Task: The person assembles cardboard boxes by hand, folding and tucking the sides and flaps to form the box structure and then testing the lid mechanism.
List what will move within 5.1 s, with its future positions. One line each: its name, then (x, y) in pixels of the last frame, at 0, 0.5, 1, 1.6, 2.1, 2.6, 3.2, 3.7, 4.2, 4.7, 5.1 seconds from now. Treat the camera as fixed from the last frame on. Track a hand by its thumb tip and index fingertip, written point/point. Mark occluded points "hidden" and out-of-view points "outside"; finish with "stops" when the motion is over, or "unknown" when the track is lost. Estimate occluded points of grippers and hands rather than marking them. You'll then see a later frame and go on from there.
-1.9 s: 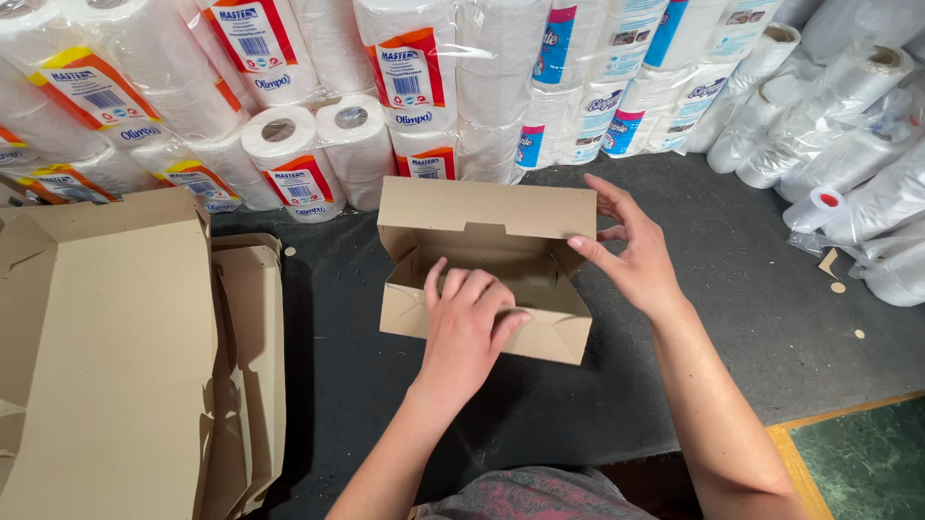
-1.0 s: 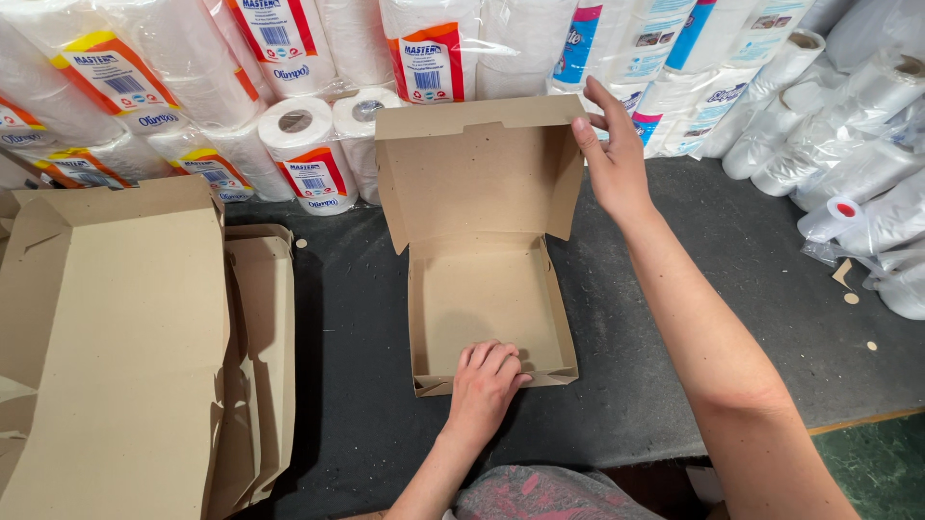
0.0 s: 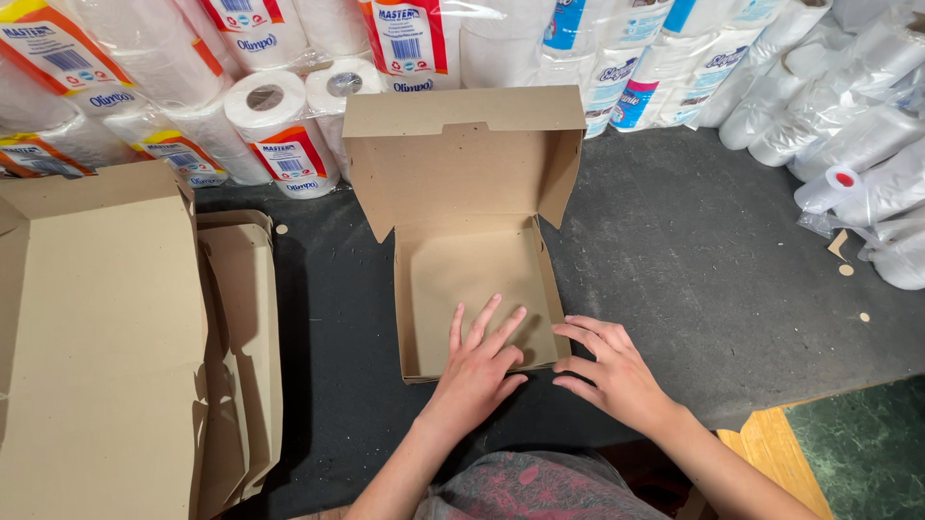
brown cardboard box with hinged lid: (468, 234) (468, 236) (468, 234) (467, 234) (473, 236) (469, 229) (470, 226) (471, 228) (462, 228) (499, 228) (544, 216)
left hand: (526, 380)/(516, 363) (532, 365)/(525, 368) (531, 362)/(524, 368) (531, 361)/(523, 368) (531, 359)/(523, 362) (498, 365)/(494, 367) (423, 371)/(431, 369) (416, 377)/(433, 377) (446, 391)/(438, 365) (446, 378)/(456, 370) (406, 312)/(422, 301)
right hand: (556, 376)/(558, 371) (550, 365)/(553, 365) (551, 364)/(554, 365) (554, 362)/(556, 364) (577, 360)/(573, 361) (512, 386)/(522, 374) (511, 357)/(517, 366) (503, 351)/(519, 358) (534, 266)/(578, 214) (596, 205)/(606, 228) (617, 264)/(615, 262)

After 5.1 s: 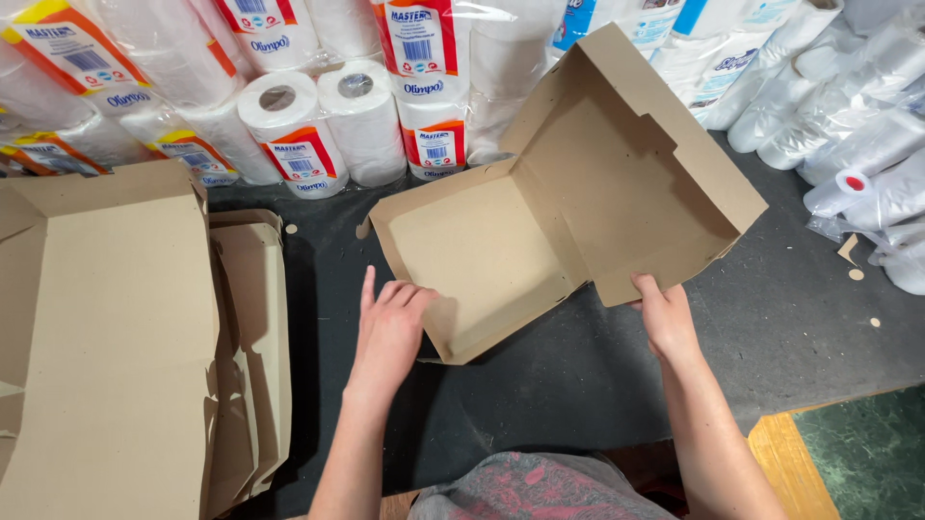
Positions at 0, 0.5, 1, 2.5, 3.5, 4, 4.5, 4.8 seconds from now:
brown cardboard box with hinged lid: (556, 217) (529, 247) (539, 224) (554, 233) (556, 251) (496, 219) (437, 226) (453, 233)
left hand: (418, 311)/(434, 300) (488, 377)/(495, 364) (463, 332)/(471, 329) (478, 321)/(480, 319) (504, 201)/(509, 173) (449, 202)/(380, 157) (450, 335)/(417, 300) (436, 334)/(445, 330)
right hand: (629, 265)/(627, 263) (608, 297)/(618, 287) (558, 355)/(555, 354) (561, 340)/(559, 342) (681, 250)/(712, 202) (579, 296)/(591, 238) (482, 329)/(475, 323) (494, 322)/(483, 320)

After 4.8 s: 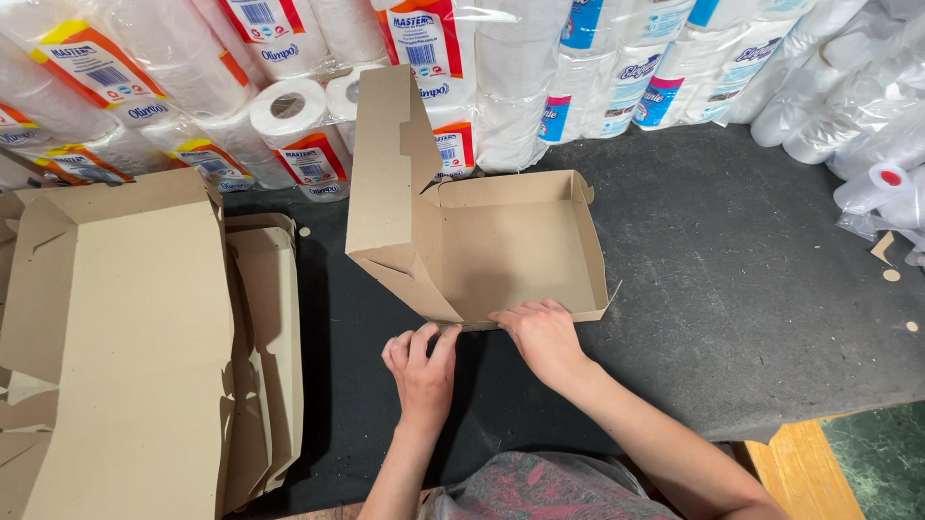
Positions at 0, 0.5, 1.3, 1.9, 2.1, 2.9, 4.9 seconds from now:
brown cardboard box with hinged lid: (462, 231) (449, 229) (441, 239) (588, 246) (585, 249) (579, 251) (657, 82)
left hand: (445, 332)/(455, 328) (446, 323)/(447, 324) (451, 324)/(450, 323) (465, 346)/(456, 325) (434, 341)/(431, 337) (423, 336)/(435, 333) (490, 228)/(484, 206)
right hand: (505, 320)/(494, 318) (506, 317)/(502, 321) (526, 300)/(524, 306) (683, 307)/(672, 295) (570, 359)/(551, 313) (516, 322)/(510, 333) outside

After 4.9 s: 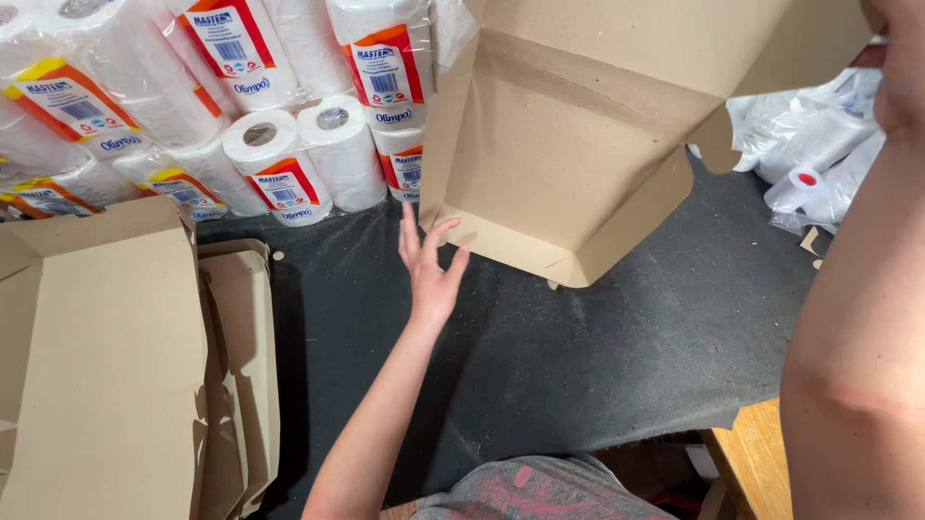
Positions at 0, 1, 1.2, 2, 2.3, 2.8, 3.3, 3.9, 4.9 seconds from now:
brown cardboard box with hinged lid: (607, 108) (467, 265) (464, 270) (458, 273) (457, 274) (460, 275) (456, 273) (458, 273) (489, 269)
left hand: (466, 245)/(460, 226) (491, 290)/(484, 256) (528, 348)/(537, 303) (533, 324)/(535, 332) (532, 323)/(534, 333) (539, 328)/(540, 336) (594, 327)/(590, 332) (597, 321)/(594, 327) (326, 278)/(278, 252)
right hand: outside/(881, 6) (564, 333)/(555, 334) (571, 339)/(550, 343) (624, 314)/(620, 315) (627, 322)/(619, 325) (628, 320)/(619, 324) (622, 326)/(615, 327) (631, 322)/(627, 323) (668, 303)/(662, 300)

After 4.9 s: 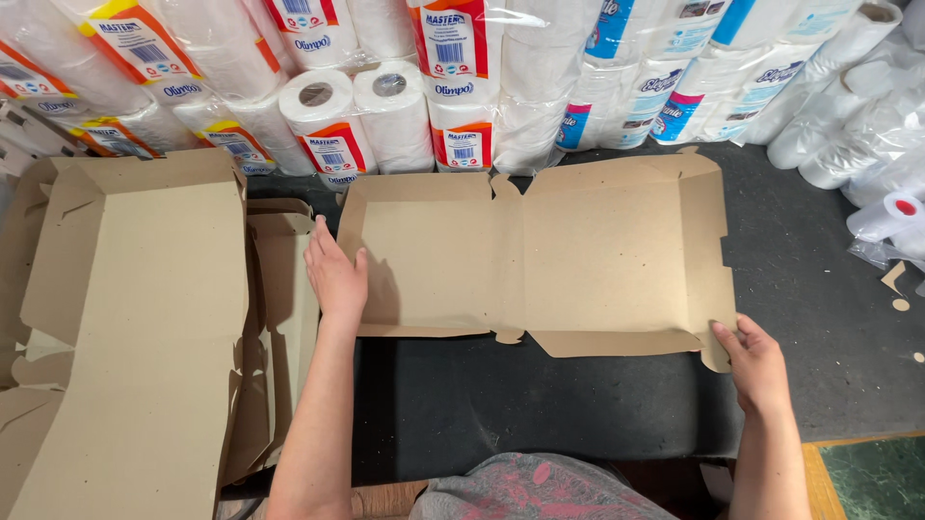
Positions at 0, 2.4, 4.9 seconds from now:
brown cardboard box with hinged lid: (528, 260) (179, 364) (179, 364)
right hand: (716, 323)/(709, 318) (652, 305)/(636, 291) unknown

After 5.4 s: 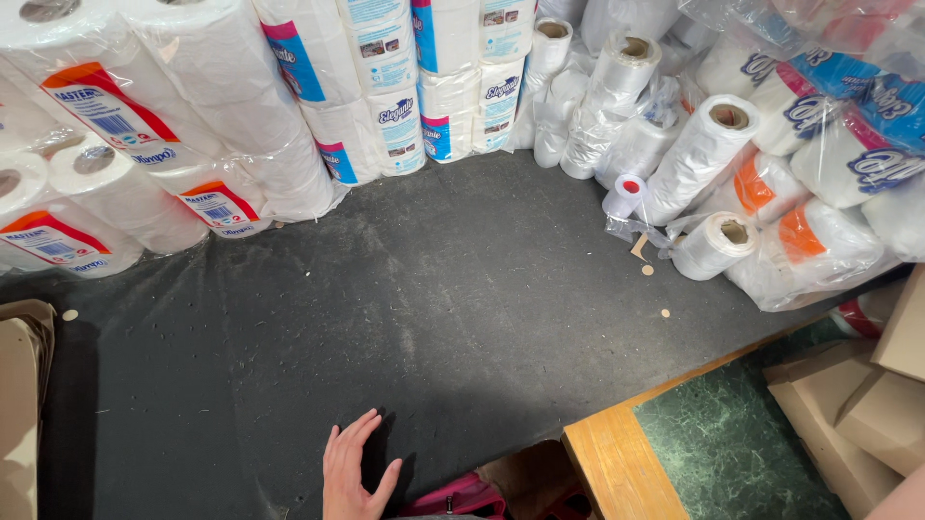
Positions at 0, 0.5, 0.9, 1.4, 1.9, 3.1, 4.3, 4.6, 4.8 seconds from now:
brown cardboard box with hinged lid: hidden hidden (394, 390) (283, 365) (271, 351) (305, 341) (250, 341) (271, 340) (293, 337)
left hand: (399, 460)/(380, 419) (357, 489)/(335, 449) (186, 494)/(214, 433) (185, 444)/(183, 406) (212, 438)/(150, 394) (222, 398)/(96, 390) (256, 375)/(217, 347) (286, 382)/(256, 341) (309, 392)/(290, 361)

